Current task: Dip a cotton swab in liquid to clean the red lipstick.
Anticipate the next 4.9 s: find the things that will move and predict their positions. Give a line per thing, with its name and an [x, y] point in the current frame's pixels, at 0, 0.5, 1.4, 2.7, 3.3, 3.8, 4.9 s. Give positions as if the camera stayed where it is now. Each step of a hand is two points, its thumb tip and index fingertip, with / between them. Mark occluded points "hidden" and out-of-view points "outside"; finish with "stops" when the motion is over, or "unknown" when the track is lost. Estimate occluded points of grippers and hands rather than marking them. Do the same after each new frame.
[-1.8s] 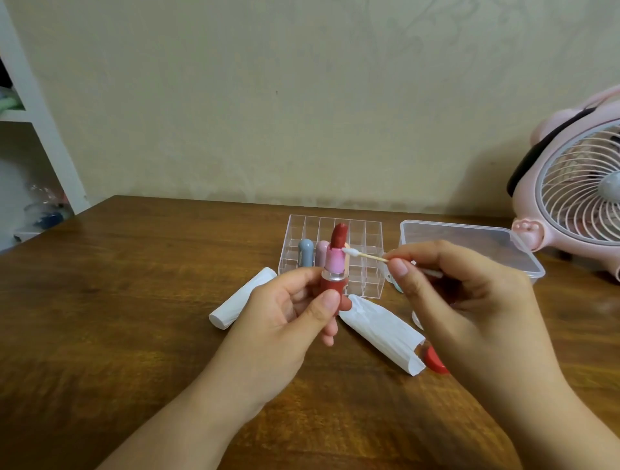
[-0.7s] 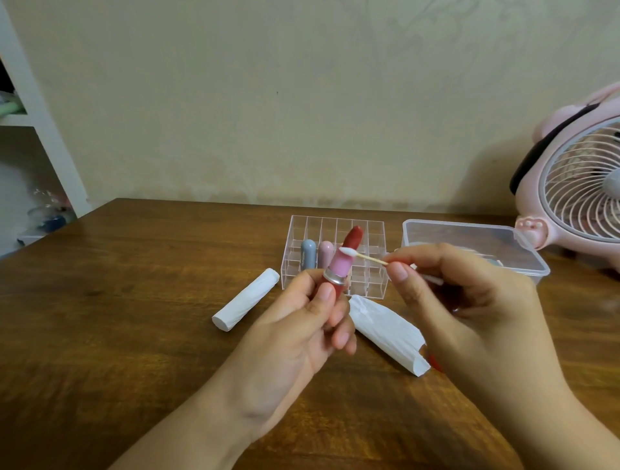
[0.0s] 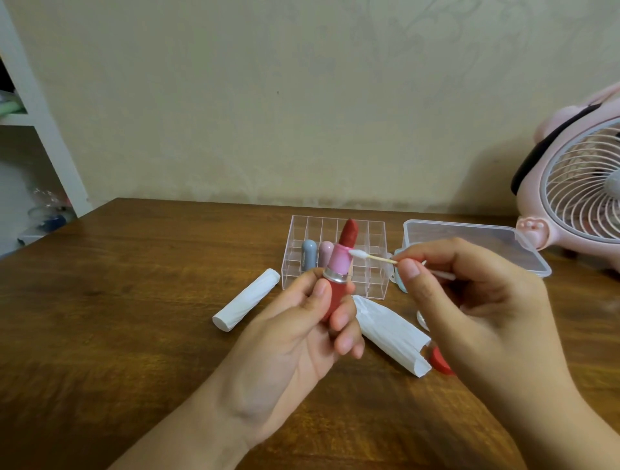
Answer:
wooden cotton swab: [402, 265] [397, 267] [401, 261] [394, 278] [397, 272] [402, 265] [393, 272]
left hand: [337, 284]/[361, 293] [342, 286]/[367, 299] [340, 284]/[354, 293] [331, 281]/[364, 290] [342, 292]/[376, 286] [348, 294]/[372, 288] [340, 288]/[363, 276]
right hand: [405, 264]/[395, 266] [402, 268]/[388, 273] [407, 266]/[393, 263] [395, 276]/[387, 282] [401, 273]/[392, 280] [407, 265]/[392, 284] [393, 268]/[382, 283]

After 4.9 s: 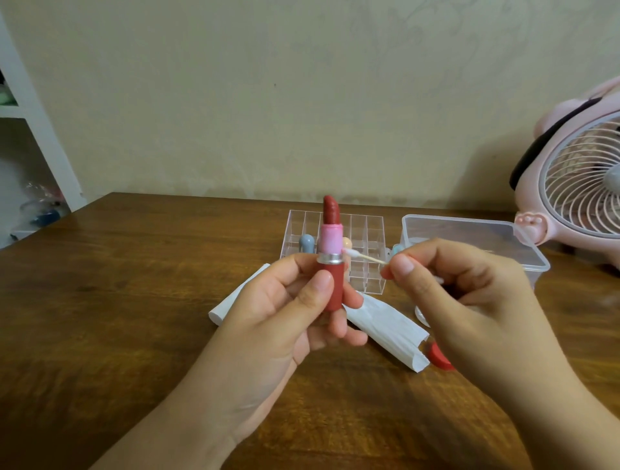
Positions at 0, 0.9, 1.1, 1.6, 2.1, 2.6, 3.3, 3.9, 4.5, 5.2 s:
red lipstick tube: [331, 254] [340, 257] [338, 257] [342, 260] [344, 262] [347, 262] [337, 259] [334, 254] [342, 257] [338, 261]
wooden cotton swab: [392, 266] [401, 256] [387, 272] [395, 259] [399, 261] [392, 267] [387, 271] [389, 266] [384, 273] [383, 271]
left hand: [338, 282]/[362, 270] [367, 288]/[358, 286] [366, 302]/[360, 284] [335, 276]/[375, 282] [337, 279]/[379, 289] [346, 285]/[374, 288] [347, 294]/[357, 277] [341, 288]/[356, 272] [345, 294]/[356, 272] [354, 304]/[340, 275]
right hand: [392, 262]/[381, 277] [403, 257]/[386, 271] [389, 271]/[382, 283] [400, 260]/[387, 279] [400, 261]/[386, 280] [396, 267]/[386, 288] [391, 272]/[383, 286] [385, 270]/[377, 274] [375, 271]/[380, 287] [381, 271]/[376, 287]

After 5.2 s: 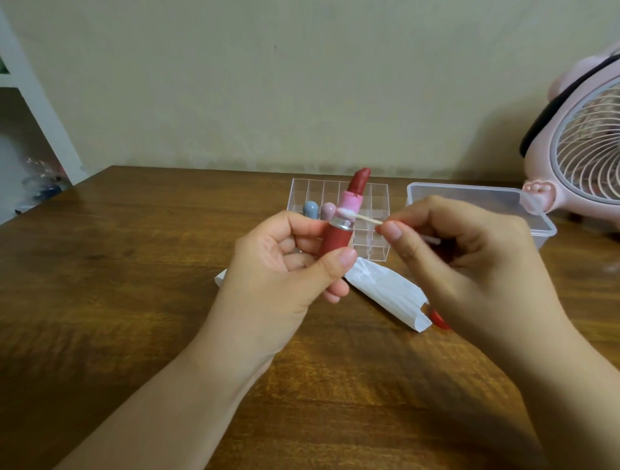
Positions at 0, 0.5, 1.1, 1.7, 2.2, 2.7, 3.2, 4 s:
red lipstick tube: [344, 217] [344, 217] [337, 221] [331, 218] [329, 213] [346, 210] [352, 215] [344, 215]
wooden cotton swab: [388, 226] [386, 231] [380, 234] [374, 237] [372, 237] [393, 218] [388, 224] [398, 216]
left hand: [360, 258]/[346, 231] [360, 259]/[343, 232] [350, 251]/[330, 229] [331, 236]/[311, 227] [342, 241]/[324, 223] [349, 244]/[348, 220] [349, 233]/[380, 239] [340, 234]/[368, 246]
right hand: [387, 225]/[382, 242] [384, 226]/[381, 243] [369, 231]/[373, 246] [370, 231]/[372, 253] [368, 236]/[368, 254] [391, 216]/[396, 232] [386, 221]/[391, 236] [393, 215]/[400, 230]

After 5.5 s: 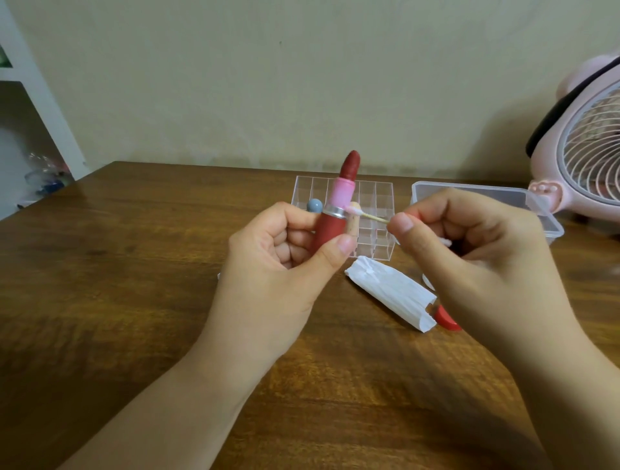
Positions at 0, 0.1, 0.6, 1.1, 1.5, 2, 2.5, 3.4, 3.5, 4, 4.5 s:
red lipstick tube: [337, 204] [346, 208] [355, 202] [349, 203] [352, 200] [354, 203] [317, 208] [331, 268] stops
red lipstick cap: hidden hidden hidden hidden hidden hidden hidden hidden hidden [294, 264] [293, 233]
wooden cotton swab: [397, 225] [391, 225] [393, 224] [396, 227] [418, 219] [399, 223] [405, 218] [395, 233] [392, 236] [394, 234] [390, 236]
left hand: [362, 243]/[346, 225] [367, 248]/[355, 230] [377, 250]/[369, 219] [347, 235]/[378, 227] [355, 241]/[374, 219] [344, 224]/[373, 225] [324, 237]/[326, 221] [341, 281]/[334, 265] [342, 281]/[333, 264] [306, 265]/[313, 223] [294, 228]/[298, 214]
right hand: [392, 217]/[394, 242] [386, 221]/[386, 241] [387, 220]/[388, 242] [387, 220]/[393, 242] [401, 211]/[412, 232] [392, 219]/[398, 238] [401, 214]/[399, 233] [389, 227]/[390, 242] [387, 230]/[386, 242] [388, 227]/[387, 241] [387, 234]/[386, 246]

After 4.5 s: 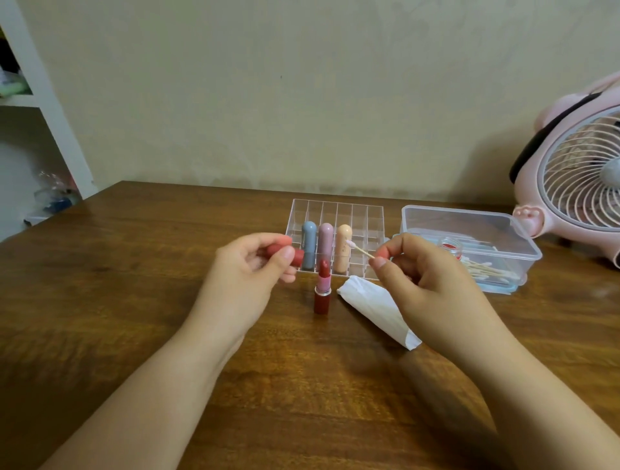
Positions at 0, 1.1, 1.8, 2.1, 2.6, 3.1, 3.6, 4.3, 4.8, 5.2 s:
red lipstick tube: [323, 288] [323, 288] [323, 288] [323, 288] [323, 288] [323, 288] [323, 288] [351, 267] [357, 278] [353, 277]
red lipstick cap: [287, 255] [311, 269] [313, 271] [315, 273] [303, 264] [290, 271] [286, 283] hidden hidden hidden
wooden cotton swab: [375, 259] [361, 271] [357, 285] [351, 288] [364, 273] [349, 297] [338, 316] [353, 339] stops
left hand: [289, 250]/[293, 236] [311, 249]/[324, 269] [313, 251]/[325, 272] [315, 253]/[327, 274] [301, 251]/[310, 259] [296, 268]/[288, 265] [294, 276]/[286, 260] [365, 295]/[349, 269] [358, 297]/[374, 301] [363, 311]/[368, 288]
right hand: [372, 257]/[371, 269] [357, 275]/[353, 275] [351, 286]/[350, 290] [346, 291]/[345, 296] [359, 273]/[360, 285] [356, 304]/[361, 318] [333, 310]/[349, 318] [341, 269]/[342, 274] [343, 273]/[338, 282] [355, 267]/[351, 278]

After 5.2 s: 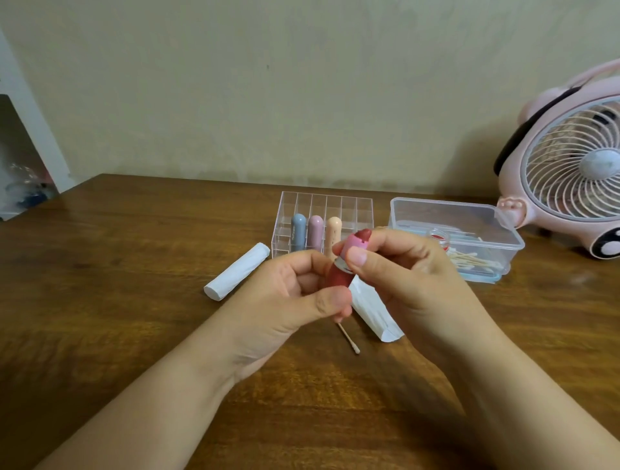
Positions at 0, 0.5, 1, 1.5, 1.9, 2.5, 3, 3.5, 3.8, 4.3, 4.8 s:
red lipstick tube: [344, 267] [332, 270] [259, 232] [294, 242] [308, 264] [290, 215] [276, 238] [276, 248] [273, 204] [282, 191] [280, 208]
red lipstick cap: hidden hidden [281, 300] [359, 227] [336, 247] [316, 195] [281, 214] [280, 227] [284, 183] [288, 172] [287, 189]
left hand: [355, 302]/[359, 278] [335, 277]/[360, 291] [267, 236]/[267, 233] [295, 249]/[300, 243] [311, 264]/[319, 264] [267, 235]/[260, 212] [264, 248]/[261, 231] [269, 250]/[266, 231] [266, 247]/[261, 226] [273, 248]/[268, 222] [274, 250]/[270, 227]
right hand: [346, 258]/[342, 269] [349, 257]/[310, 243] [294, 299]/[264, 283] [354, 229]/[358, 216] [342, 248]/[336, 236] [319, 193]/[318, 183] [278, 214]/[276, 201] [276, 225]/[275, 216] [286, 179]/[285, 169] [289, 169]/[288, 157] [287, 178]/[289, 164]

